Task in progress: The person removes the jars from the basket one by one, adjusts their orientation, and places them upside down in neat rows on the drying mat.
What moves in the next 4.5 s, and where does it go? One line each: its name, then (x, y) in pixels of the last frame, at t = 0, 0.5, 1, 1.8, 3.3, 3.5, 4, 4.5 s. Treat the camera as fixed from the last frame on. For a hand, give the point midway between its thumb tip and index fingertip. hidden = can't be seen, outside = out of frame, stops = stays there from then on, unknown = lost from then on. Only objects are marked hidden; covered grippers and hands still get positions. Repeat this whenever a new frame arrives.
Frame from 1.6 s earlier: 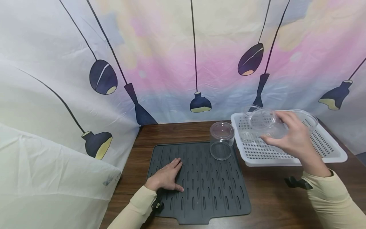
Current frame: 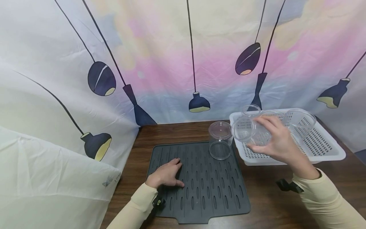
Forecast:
tall clear plastic jar: (254, 133) (252, 135) (248, 137) (241, 140) (231, 147) (230, 147) stops
left hand: (179, 175) (183, 166) (189, 158) (199, 152) (209, 147) (209, 147) stops
right hand: (247, 133) (243, 135) (239, 136) (232, 140) (223, 147) (221, 148) (218, 150) (218, 150)

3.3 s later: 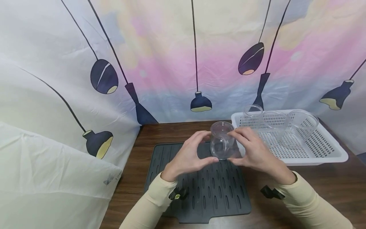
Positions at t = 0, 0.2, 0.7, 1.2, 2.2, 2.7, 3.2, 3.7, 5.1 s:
right hand: (225, 147) (223, 148) (220, 150) (219, 150) (226, 145) (240, 139) (249, 136) (252, 135) (252, 140)

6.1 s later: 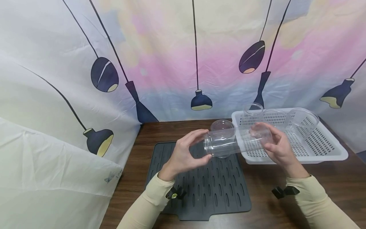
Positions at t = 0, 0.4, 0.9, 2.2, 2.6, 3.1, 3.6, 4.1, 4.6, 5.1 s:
tall clear plastic jar: (237, 141) (238, 140) (236, 139) (238, 142) (239, 142) (239, 144) (239, 145) (238, 147) (236, 151) (234, 155)
right hand: (255, 135) (254, 133) (254, 133) (253, 133) (252, 134) (248, 135) (245, 136) (240, 138) (235, 141) (230, 144)

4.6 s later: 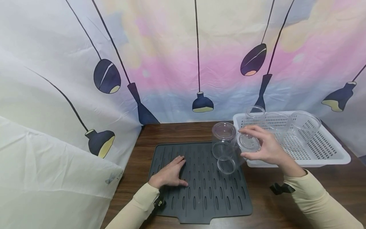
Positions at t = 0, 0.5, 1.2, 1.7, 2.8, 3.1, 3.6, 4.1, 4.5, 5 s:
tall clear plastic jar: (238, 153) (235, 157) (231, 159) (229, 159) stops
right hand: (236, 144) (232, 146) (224, 149) (222, 149) (223, 150) (222, 149) (221, 151) (221, 150) (224, 146) (235, 132)

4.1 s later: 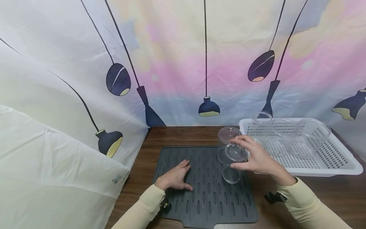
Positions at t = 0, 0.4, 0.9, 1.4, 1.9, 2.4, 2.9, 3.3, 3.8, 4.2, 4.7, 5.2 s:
right hand: (226, 154) (229, 150) (241, 137) (253, 123) (256, 116) (258, 112) (257, 112) (257, 113) (256, 116) (256, 117) (255, 119) (251, 119)

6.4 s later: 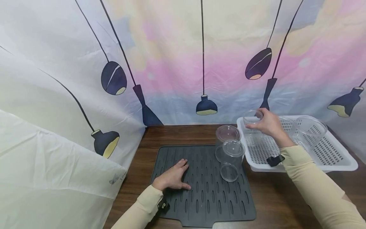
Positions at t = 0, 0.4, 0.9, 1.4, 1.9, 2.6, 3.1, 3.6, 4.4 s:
clear plastic jar: (251, 127) (252, 126) (255, 123) (258, 123) (260, 124) (263, 125) (260, 127) (257, 129) (252, 131)
right hand: (248, 118) (249, 116) (251, 114) (253, 114) (254, 114) (250, 116) (246, 119) (244, 122) (238, 127)

